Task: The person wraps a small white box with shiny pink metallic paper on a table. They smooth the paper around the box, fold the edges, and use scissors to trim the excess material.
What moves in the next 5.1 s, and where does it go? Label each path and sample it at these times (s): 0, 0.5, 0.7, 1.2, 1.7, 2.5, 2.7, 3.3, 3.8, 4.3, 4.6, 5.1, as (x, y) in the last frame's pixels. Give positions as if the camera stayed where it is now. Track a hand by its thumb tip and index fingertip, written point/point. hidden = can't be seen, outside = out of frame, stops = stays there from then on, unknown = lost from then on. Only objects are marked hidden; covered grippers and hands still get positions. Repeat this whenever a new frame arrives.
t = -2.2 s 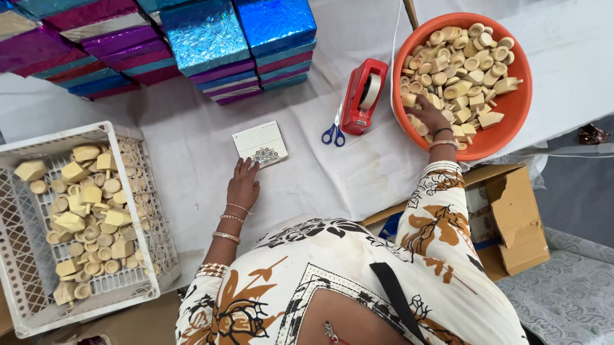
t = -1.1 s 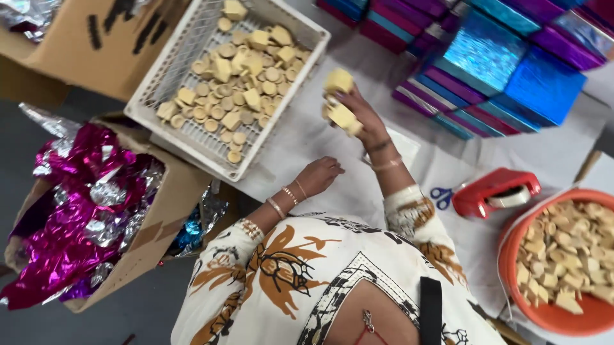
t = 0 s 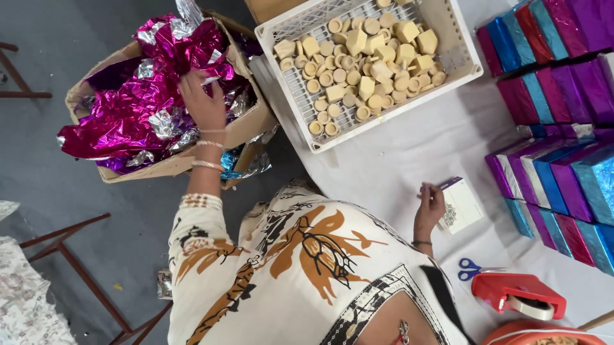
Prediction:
pink metallic wrapping sheet with silver back: (217, 77) (225, 73) (219, 88) (230, 99) (244, 109) (274, 137) (283, 134) (293, 128) (293, 128) (317, 133) (346, 125) (357, 123)
large crumpled pink foil: (146, 101) (146, 101) (146, 101) (146, 101) (146, 101) (155, 90) stops
left hand: (216, 82)/(207, 76) (228, 85)/(214, 75) (212, 92)/(203, 84) (255, 126)/(254, 113) (236, 116)/(238, 104) (221, 83)/(227, 96) (218, 78)/(224, 92) (214, 85)/(207, 89) (234, 96)/(232, 97) (232, 93)/(238, 91) (217, 100)/(230, 97) (231, 97)/(226, 97)
right hand: (426, 187)/(425, 184) (423, 185)/(422, 183) (424, 180)/(423, 177) (328, 129)/(324, 113) (283, 134)/(274, 127) (320, 181)/(306, 178) (336, 184)/(324, 178) (358, 186)/(354, 177) (353, 192)/(346, 190) (394, 184)/(391, 182) (414, 169)/(412, 165) (419, 173)/(420, 168)

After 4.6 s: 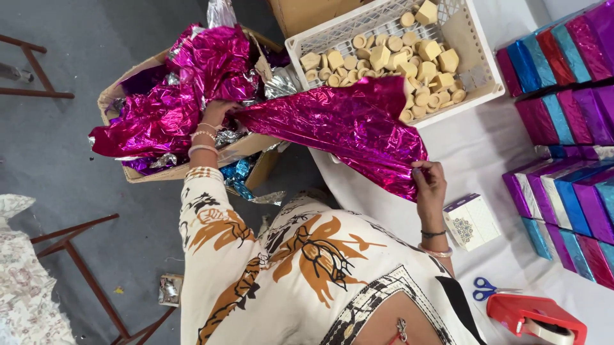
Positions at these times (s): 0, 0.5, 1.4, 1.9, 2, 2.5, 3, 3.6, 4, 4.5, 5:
pink metallic wrapping sheet with silver back: (350, 129) (360, 124) (331, 152) (306, 160) (308, 159) (306, 162) (307, 157) (309, 166) (311, 162) (351, 172) (376, 183)
large crumpled pink foil: (178, 99) (177, 97) (172, 97) (164, 102) (167, 104) (162, 103) (153, 99) (156, 95) (161, 98) (158, 85) (164, 116)
left hand: (229, 106)/(241, 104) (242, 104)/(237, 104) (231, 109)/(231, 104) (217, 121)/(221, 111) (221, 121)/(222, 116) (225, 113)/(227, 108) (222, 111)/(223, 104) (228, 111)/(231, 106) (224, 113)/(222, 101) (211, 83)/(179, 58) (261, 122)/(253, 111)
right hand: (414, 170)/(413, 166) (419, 173)/(420, 168) (404, 183)/(397, 182) (291, 143)/(284, 127) (305, 134)/(294, 127) (304, 140)/(299, 136) (289, 112)/(287, 95) (268, 122)/(265, 115) (285, 120)/(294, 119) (361, 145)/(360, 143) (398, 163)/(398, 164)

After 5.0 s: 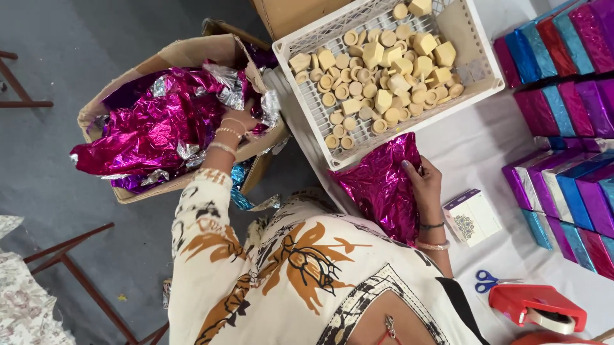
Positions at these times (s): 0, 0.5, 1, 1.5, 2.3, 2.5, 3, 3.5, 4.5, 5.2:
pink metallic wrapping sheet with silver back: (382, 184) (387, 189) (408, 191) (480, 185) (506, 171) (495, 161) (492, 138) (487, 147) (489, 121) (473, 126)
large crumpled pink foil: (158, 123) (152, 116) (164, 115) (255, 106) stops
left hand: (259, 121)/(250, 109) (254, 113)/(251, 113) (230, 99)/(228, 94) (383, 158)/(387, 141) (438, 165)/(441, 155) (410, 133)/(406, 133) (426, 108)/(430, 94) (412, 113)/(405, 108) (413, 86)/(411, 88) (403, 95)/(397, 102)
right hand: (404, 163)/(403, 163) (409, 172)/(408, 171) (444, 174)/(442, 171) (517, 219)/(521, 209) (486, 213)/(494, 205) (495, 218)/(501, 214) (485, 210)/(487, 201) (490, 202)/(509, 196) (484, 191)/(490, 185) (473, 193)/(480, 189)

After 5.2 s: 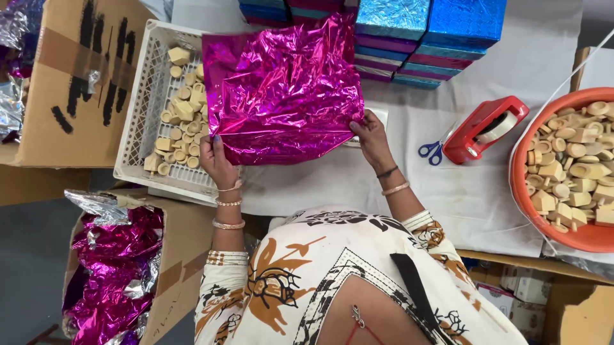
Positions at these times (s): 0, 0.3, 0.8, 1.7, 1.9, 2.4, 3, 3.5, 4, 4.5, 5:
pink metallic wrapping sheet with silver back: (283, 94) (298, 102) (313, 104) (342, 91) (342, 86) (311, 85) (333, 98) (333, 128) (330, 151) stops
left hand: (214, 137)/(219, 143) (229, 137)/(223, 136) (245, 137)/(243, 121) (271, 122)/(273, 103) (272, 116)/(271, 105) (255, 123)/(249, 113) (273, 129)/(274, 121) (281, 175)/(284, 172) (289, 182)/(275, 173) (281, 182)/(275, 180) (283, 190)/(275, 183)
right hand: (352, 122)/(353, 113) (378, 112)/(374, 106) (384, 118)/(399, 96) (411, 119)/(411, 100) (401, 113)/(410, 91) (402, 112)/(404, 96) (398, 113)/(405, 102) (384, 173)/(390, 163) (378, 183)/(384, 169) (375, 180)/(378, 176) (376, 182)/(379, 178)

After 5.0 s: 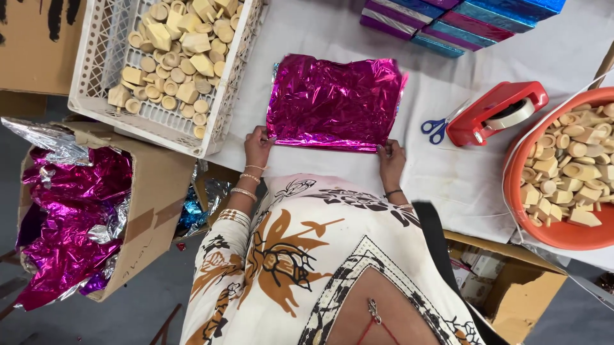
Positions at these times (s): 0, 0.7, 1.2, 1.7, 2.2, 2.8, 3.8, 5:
left hand: (275, 139)/(268, 130) (270, 138)/(271, 132) (318, 143)/(321, 132) (325, 127)/(344, 131) (339, 154)/(340, 147) (343, 158)/(349, 134) (343, 159)/(351, 132) (338, 156)/(342, 131)
right hand: (379, 146)/(383, 142) (381, 150)/(385, 151) (382, 153)/(386, 152) (383, 160)/(385, 153) (352, 162)/(350, 151) (335, 168)/(336, 163) (369, 155)/(365, 139) (345, 137)/(356, 119)

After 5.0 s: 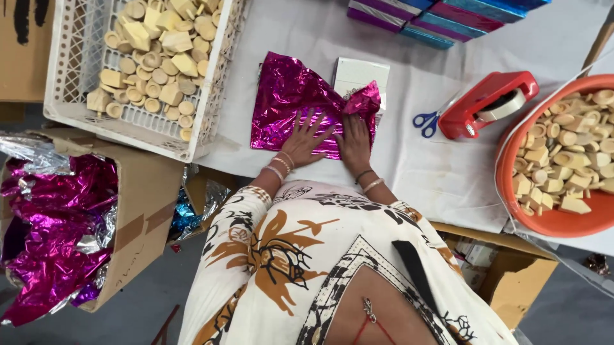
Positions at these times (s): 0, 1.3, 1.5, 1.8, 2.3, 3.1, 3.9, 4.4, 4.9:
pink metallic wrapping sheet with silver back: (312, 110) (319, 116) (321, 117) (323, 119) (318, 90) (311, 101) (328, 126) (347, 83) (339, 82)
left hand: (327, 154)/(330, 129) (293, 123)/(301, 111) (335, 146)/(347, 126) (336, 151)/(347, 132) (363, 101)/(359, 53) (343, 94)/(352, 91) (322, 156)/(335, 159) (332, 168)/(342, 163) (331, 168)/(339, 165)
right hand: (334, 135)/(343, 116) (370, 134)/(380, 128) (375, 137)/(384, 123) (384, 131)/(399, 120) (374, 123)/(382, 105) (385, 107)/(383, 101) (374, 123)/(376, 110) (423, 73)/(428, 59) (430, 58)/(436, 36)

